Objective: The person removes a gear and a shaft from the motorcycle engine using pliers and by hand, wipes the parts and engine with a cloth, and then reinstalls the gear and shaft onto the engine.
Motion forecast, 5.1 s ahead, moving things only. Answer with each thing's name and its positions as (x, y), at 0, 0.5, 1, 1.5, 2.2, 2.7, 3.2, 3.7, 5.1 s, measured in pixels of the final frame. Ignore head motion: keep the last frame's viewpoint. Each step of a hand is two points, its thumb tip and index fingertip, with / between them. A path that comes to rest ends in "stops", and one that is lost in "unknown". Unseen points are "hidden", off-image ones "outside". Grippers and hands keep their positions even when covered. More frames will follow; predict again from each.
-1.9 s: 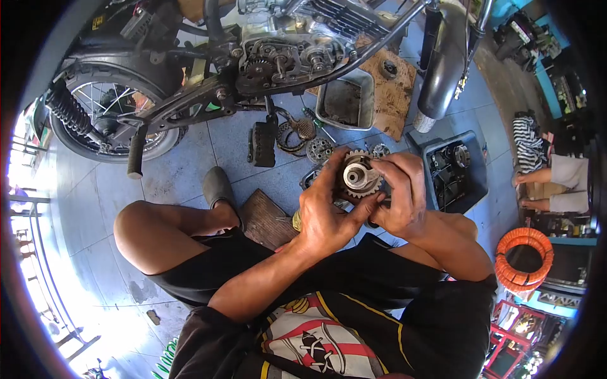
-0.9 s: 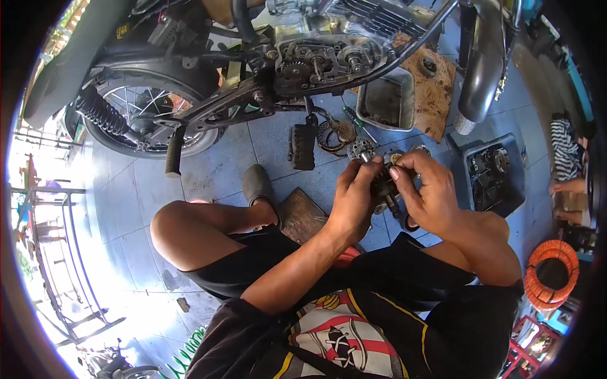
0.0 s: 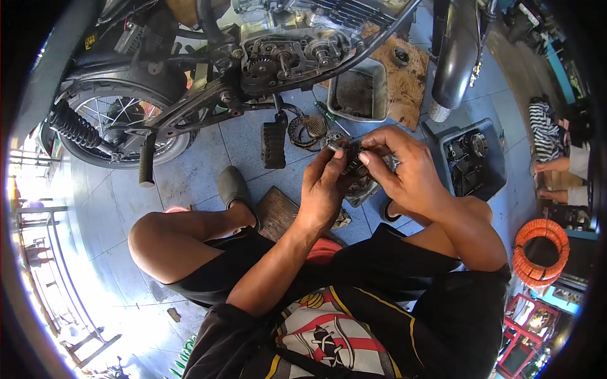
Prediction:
metal shaft with gear: (354, 163) (368, 173) (371, 180) (373, 181) (295, 112) (249, 96) (263, 95) (262, 89) (259, 90)
left hand: (339, 149)/(351, 144) (361, 168)/(366, 163) (360, 168)/(371, 159) (357, 167)/(373, 157) (256, 117)/(271, 114) (259, 101)/(262, 99) (268, 100)/(266, 100) (264, 100)/(263, 97) (258, 104)/(258, 101)
right hand: (366, 158)/(372, 147) (375, 169)/(374, 158) (379, 167)/(380, 159) (381, 166)/(383, 166) (321, 129)/(318, 146) (271, 110)/(279, 117) (277, 112)/(282, 117) (276, 112)/(284, 109) (273, 115)/(281, 112)

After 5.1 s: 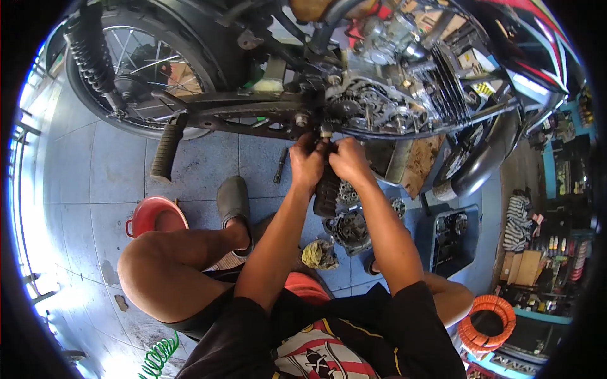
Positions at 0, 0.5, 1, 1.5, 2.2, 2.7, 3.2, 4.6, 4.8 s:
right hand: (329, 156)/(336, 155) (324, 156)/(330, 154) (324, 158)/(333, 152) (330, 148)/(330, 143) (330, 155)/(334, 145) (336, 152)/(335, 150) (334, 153)/(334, 149) stops

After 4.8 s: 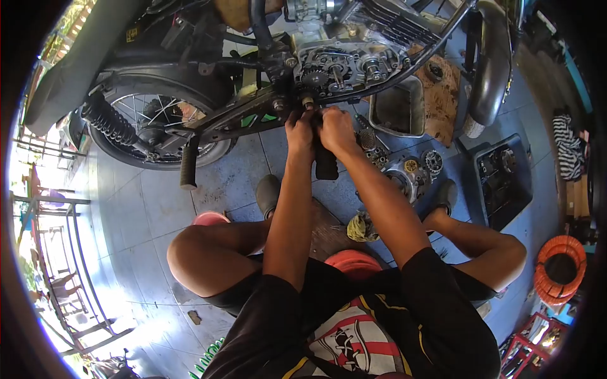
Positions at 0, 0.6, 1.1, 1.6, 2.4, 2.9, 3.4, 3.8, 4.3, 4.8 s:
left hand: (311, 108)/(312, 105) (305, 107)/(310, 106) (311, 113)/(316, 113) (315, 116)/(314, 113) (311, 114)/(312, 110) (305, 110)/(308, 108) (309, 107)/(308, 108) (309, 111)/(309, 106) (297, 106)/(307, 101) (319, 125)/(323, 122)
right hand: (318, 126)/(321, 116) (312, 125)/(319, 119) (319, 126)/(322, 120) (320, 129)/(326, 129) (314, 128)/(324, 124) (310, 128)/(318, 120) (317, 121)/(318, 120) (320, 120)/(321, 120) (443, 177)/(439, 171) (359, 237)/(357, 225)

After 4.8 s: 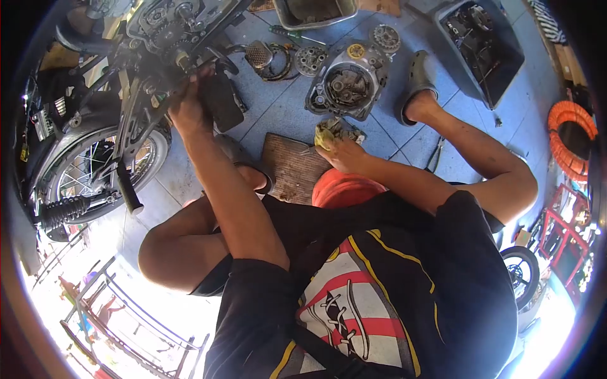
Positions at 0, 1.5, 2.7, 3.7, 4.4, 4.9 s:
dirty yellow cloth: (334, 135) hidden hidden hidden hidden (202, 74)
metal pliers: hidden (315, 151) (167, 54) (174, 63) (198, 50) (197, 58)
left hand: (196, 76)/(202, 69) (185, 74)/(190, 66) (196, 81)/(180, 68) (189, 73)/(181, 65) stops
right hand: (329, 156)/(321, 144) (337, 158)/(330, 146) (178, 84)/(183, 72) (177, 76)/(201, 54) (200, 47)/(225, 58) (194, 53)/(215, 66)

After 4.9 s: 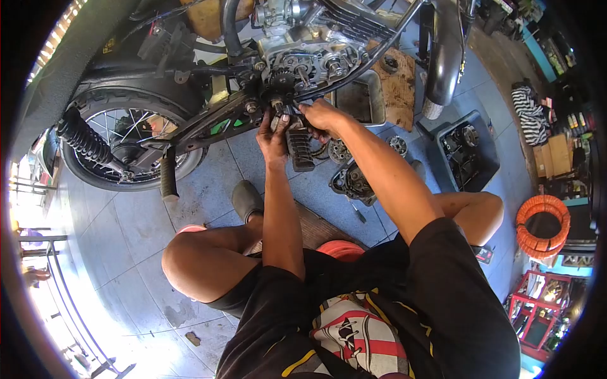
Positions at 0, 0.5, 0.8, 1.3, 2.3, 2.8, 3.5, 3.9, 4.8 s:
metal pliers: (298, 110) (302, 114) (301, 115) (302, 116) (302, 113) (303, 115) (305, 114) (306, 114) (314, 106)
left hand: (286, 118)/(275, 104) (287, 117)/(275, 105) (286, 117)/(275, 106) (287, 116)/(274, 105) (288, 115)/(274, 105) (288, 100)/(275, 108) (285, 96)/(266, 103) (290, 95)/(269, 100) (291, 97)/(269, 98)
right hand: (299, 106)/(306, 123) (297, 106)/(307, 125) (299, 107)/(308, 125) (297, 108)/(304, 123) (309, 120)/(311, 125) (310, 121)/(312, 128) (306, 117)/(306, 126) (310, 109)/(302, 116) (322, 112)/(318, 110)

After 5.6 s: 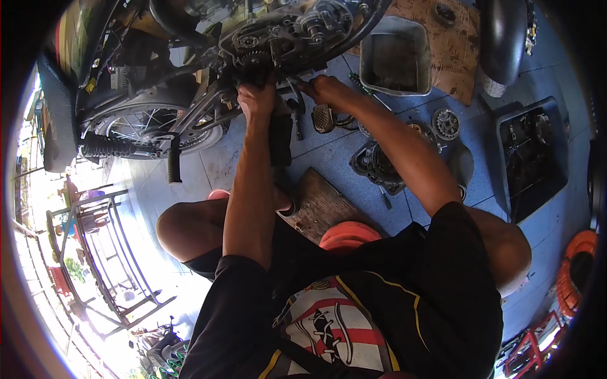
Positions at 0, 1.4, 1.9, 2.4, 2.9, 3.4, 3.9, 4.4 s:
dirty yellow cloth: hidden hidden hidden hidden (273, 172) (314, 193) (287, 177) (269, 123)
metal pliers: (298, 84) (365, 123) (373, 130) (376, 143) (343, 215) (332, 213) (319, 209) (319, 209)
left hand: (274, 72)/(256, 71) (268, 78)/(258, 92) (266, 86)/(258, 96) (263, 83)/(258, 91) (262, 148)/(269, 158) (311, 161)/(317, 174) (253, 111)/(255, 104) (268, 112)/(257, 96)
right hand: (298, 89)/(308, 91) (358, 119)/(368, 121) (368, 125)/(382, 132) (368, 142)/(382, 146) (347, 225)/(356, 221) (305, 197)/(311, 175) (291, 182)/(281, 161) (267, 104)/(261, 90)

